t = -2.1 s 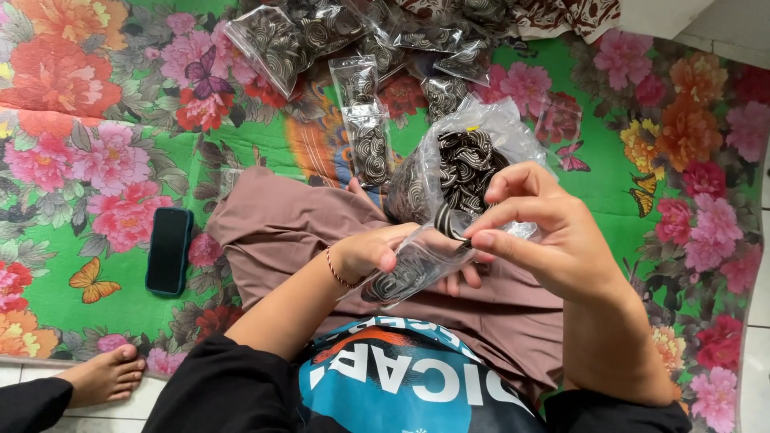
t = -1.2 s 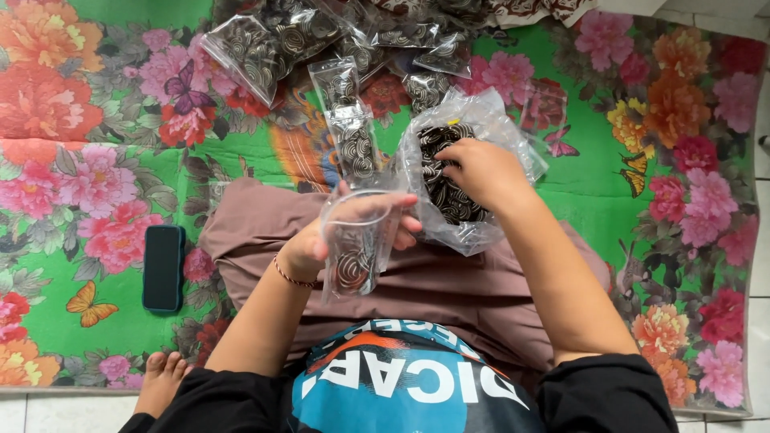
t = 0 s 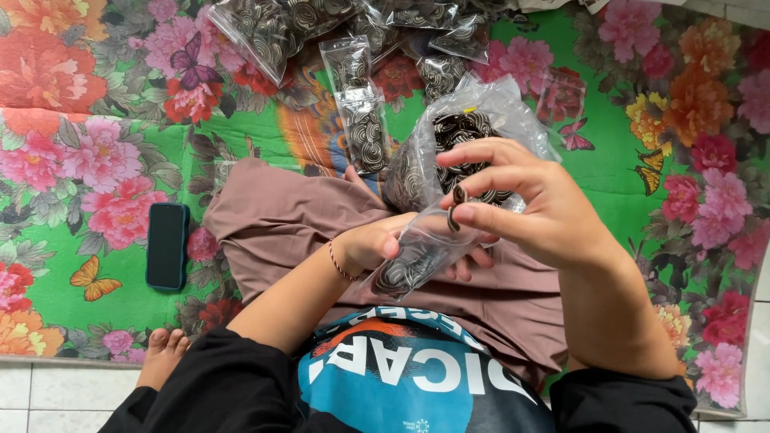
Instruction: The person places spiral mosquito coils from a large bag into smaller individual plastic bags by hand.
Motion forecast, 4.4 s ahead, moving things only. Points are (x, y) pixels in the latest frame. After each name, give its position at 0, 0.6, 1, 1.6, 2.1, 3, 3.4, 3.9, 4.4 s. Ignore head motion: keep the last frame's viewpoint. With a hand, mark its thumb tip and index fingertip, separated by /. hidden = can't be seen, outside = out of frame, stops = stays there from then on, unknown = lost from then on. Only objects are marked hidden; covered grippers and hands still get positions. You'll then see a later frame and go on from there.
small clear zip bag: (417, 254) (397, 242) (388, 229) (396, 231) (402, 241) (402, 170) (415, 161) (358, 153) (340, 150)
dark spiral coil: hidden hidden hidden (489, 141) (430, 205) (421, 177) (418, 167) (358, 164) (350, 165)
left hand: (393, 250)/(483, 237) (345, 249)/(458, 222) (321, 205)/(455, 198) (361, 205)/(471, 208) (382, 215)/(474, 215) (448, 199)/(449, 153) (346, 168)/(337, 122) (344, 142)/(354, 141) (338, 154)/(337, 144)
right hand: (459, 212)/(447, 203) (506, 146)/(498, 137) (498, 164)/(496, 145) (515, 131)/(518, 123) (451, 182)/(446, 180) (451, 206)/(436, 179) (479, 182)/(467, 153) (535, 142)/(530, 127) (473, 187)/(476, 178)

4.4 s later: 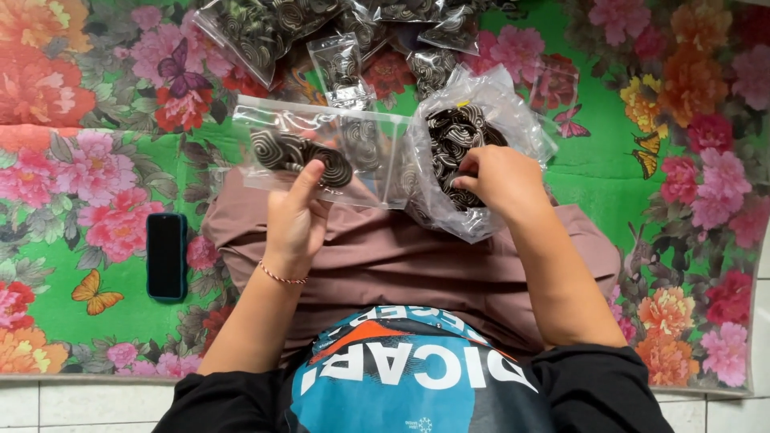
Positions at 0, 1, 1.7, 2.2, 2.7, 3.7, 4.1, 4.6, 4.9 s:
small clear zip bag: (320, 153) (322, 160) (361, 169) (358, 164) (372, 167) (389, 171) (391, 175) (402, 182) (407, 192)
dark spiral coil: (331, 167) (329, 172) (360, 180) (356, 175) (372, 177) (386, 177) (387, 180) (402, 194) (406, 200)
dark spiral coil: hidden hidden hidden hidden hidden (483, 208) (492, 194) (476, 190) (461, 190)
left hand: (318, 157)/(317, 147) (315, 162)/(316, 152) (350, 164)/(354, 157) (344, 161)/(348, 151) (359, 170)/(364, 162) (374, 174)/(376, 170) (375, 172)/(378, 171) (388, 190)/(387, 182) (394, 195)/(393, 189)
right hand: (460, 182)/(462, 172) (457, 153)/(456, 136) (491, 153)/(489, 129) (500, 167)/(492, 152) (480, 186)/(477, 182) (503, 208)/(510, 198) (512, 194)/(520, 186) (491, 190)/(504, 186) (474, 196)/(494, 204)

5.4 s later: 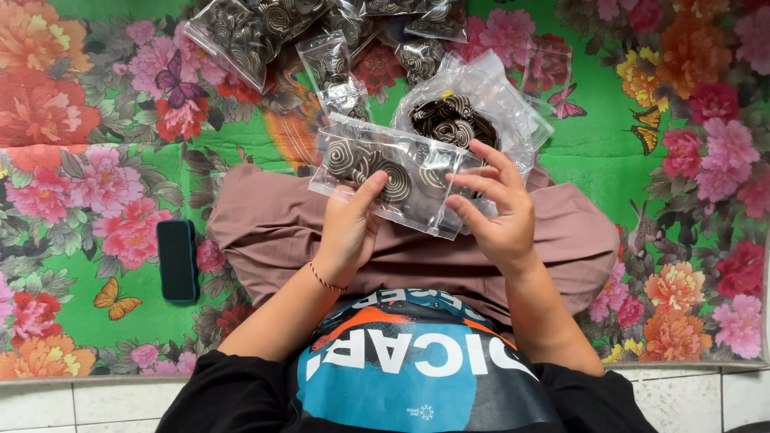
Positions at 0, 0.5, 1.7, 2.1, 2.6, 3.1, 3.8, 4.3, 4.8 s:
small clear zip bag: (392, 176) (391, 177) (396, 183) (393, 183) (391, 187) (403, 187) (335, 160) (333, 162) (345, 172)
dark spiral coil: (393, 183) (396, 186) (406, 200) (403, 200) (403, 200) (412, 199) (338, 173) (343, 181) (354, 186)
dark spiral coil: (434, 172) (412, 157) (398, 158) (394, 159) (390, 158) (398, 164) (312, 147) (310, 153) (321, 160)
left hand: (384, 173)/(381, 168) (391, 165)/(385, 166) (400, 190)/(398, 176) (399, 194)/(396, 180) (399, 198)/(398, 184) (284, 158)/(351, 139) (305, 171)/(295, 153) (302, 180)/(286, 156) (313, 184)/(295, 157)
right hand: (449, 196)/(452, 176) (451, 197)/(435, 170) (452, 205)/(427, 175) (449, 201)/(428, 175) (442, 210)/(418, 172) (466, 203)/(439, 170) (525, 142)/(511, 123) (434, 160)/(431, 144) (485, 146)/(474, 120)

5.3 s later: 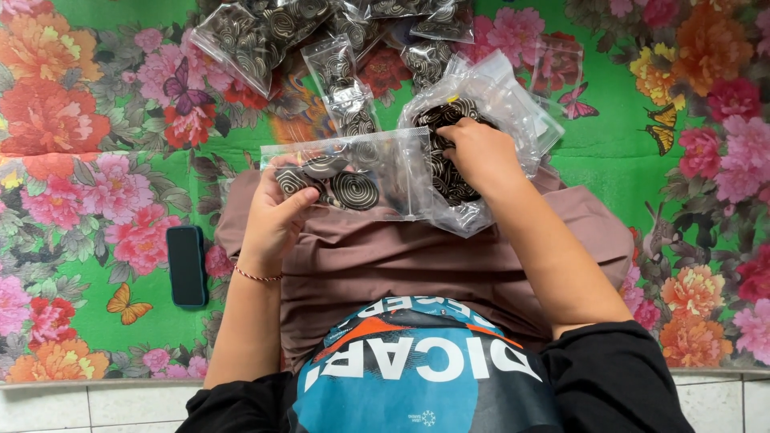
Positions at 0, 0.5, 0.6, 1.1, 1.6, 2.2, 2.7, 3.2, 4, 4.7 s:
small clear zip bag: (345, 174) (364, 184) (367, 181) (376, 182) (363, 169) (361, 170) (366, 174) (366, 169) (371, 173) (399, 221)
dark spiral coil: (355, 190) (370, 197) (373, 196) (381, 195) (370, 183) (369, 185) (374, 189) (373, 185) (375, 187) (388, 227)
dark spiral coil: (322, 165) (340, 172) (341, 171) (350, 173) (336, 164) (335, 166) (340, 168) (342, 164) (346, 165) hidden
dark spiral coil: hidden (453, 143) (457, 138) (453, 178) (463, 144) hidden hidden hidden hidden hidden
dark spiral coil: hidden hidden hidden hidden hidden hidden (462, 126) (478, 175) (486, 163) (440, 259)
left hand: (314, 189)/(296, 162) (330, 193)/(315, 167) (333, 193)/(318, 168) (341, 196)/(327, 171) (330, 188)/(313, 169) (328, 188)/(311, 172) (332, 191)/(317, 173) (335, 185)/(321, 169) (337, 186)/(326, 173) (359, 198)/(377, 200)
right hand: (450, 154)/(444, 135) (458, 145)/(456, 132) (466, 145)/(470, 127) (467, 179)/(467, 166) (479, 161)/(481, 155) (474, 143)/(479, 130) (481, 124)/(486, 117) (499, 172)/(499, 161) (508, 163)/(506, 154) (444, 259)/(443, 251)

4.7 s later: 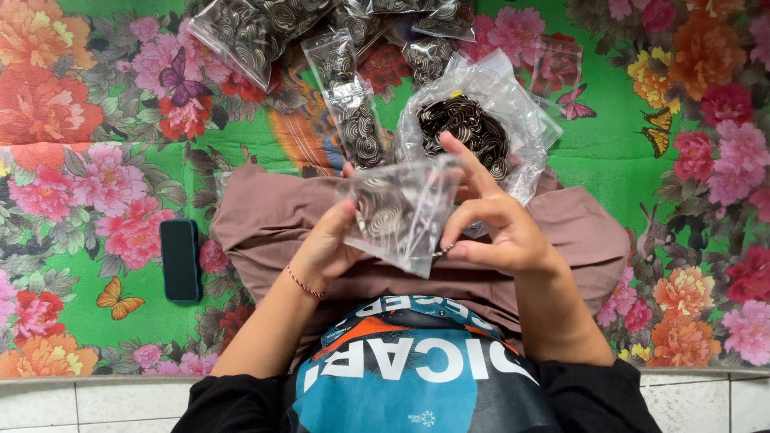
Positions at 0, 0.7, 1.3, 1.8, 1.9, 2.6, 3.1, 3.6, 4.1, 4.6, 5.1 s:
small clear zip bag: (397, 216) (397, 254) (401, 251) (394, 215) (393, 215) (363, 205) (366, 207) (369, 205) (375, 204) stops
dark spiral coil: (439, 253) (443, 254) (446, 255) (422, 216) (414, 214) hidden hidden hidden hidden hidden hidden
dark spiral coil: hidden hidden hidden hidden hidden hidden hidden hidden (431, 144) (432, 200) (396, 204)
left hand: (357, 193)/(374, 196) (362, 335)/(409, 184) (403, 331)/(416, 203) (438, 266)/(396, 168) (439, 264)/(397, 170) (404, 246)/(336, 157) (409, 246)/(343, 157) (408, 241)/(347, 159) (413, 246)/(355, 158) (425, 236)/(368, 153) (431, 231)/(367, 152)
right hand: (443, 253)/(441, 245) (428, 257)/(423, 252) (460, 247)/(456, 243) (438, 222)/(446, 214) (431, 223)/(436, 210) (459, 148)/(429, 119) (409, 156)/(428, 128) (410, 152)/(412, 135) (426, 150)/(427, 138) (427, 215)/(424, 191) (414, 213)/(397, 199)

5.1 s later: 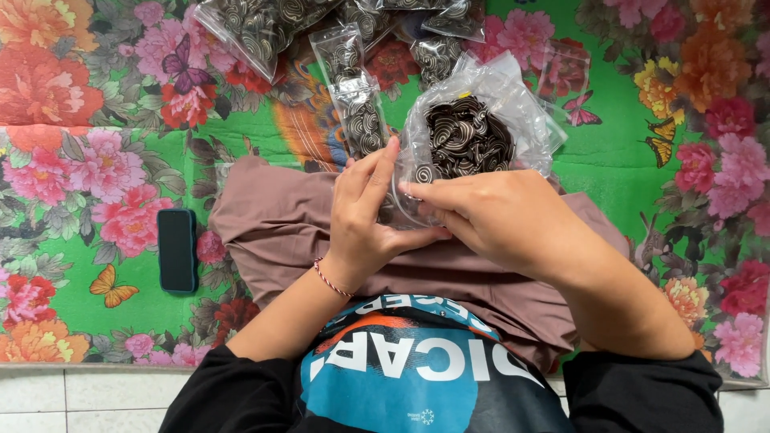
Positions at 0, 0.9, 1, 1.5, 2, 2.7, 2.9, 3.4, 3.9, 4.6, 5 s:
small clear zip bag: (397, 195) (349, 187) (345, 191) (356, 192) (364, 192) (399, 197) (401, 200) (395, 201) (397, 194) (402, 203) (400, 202)
dark spiral coil: hidden hidden hidden hidden (438, 130) (452, 191) (421, 200) hidden hidden hidden hidden
dark spiral coil: hidden hidden hidden hidden hidden hidden hidden hidden (449, 122) (430, 206) (416, 208)
left hand: (448, 226)/(390, 142) (339, 210)/(311, 118) (342, 220)/(318, 121) (358, 227)/(335, 125) (387, 235)/(348, 128) (438, 248)/(393, 141) (443, 257)/(401, 147) (432, 255)/(375, 140) (436, 250)/(378, 134) (458, 254)/(418, 148) (457, 263)/(414, 147)
right hand: (434, 206)/(416, 192) (470, 126)/(457, 118) (452, 135)/(440, 126) (405, 156)/(417, 126) (426, 157)/(435, 149) (471, 200)/(465, 202) (439, 204)/(433, 201) (470, 116)/(456, 106) (471, 127)/(465, 112) (447, 198)/(440, 198) (440, 215)/(423, 185)

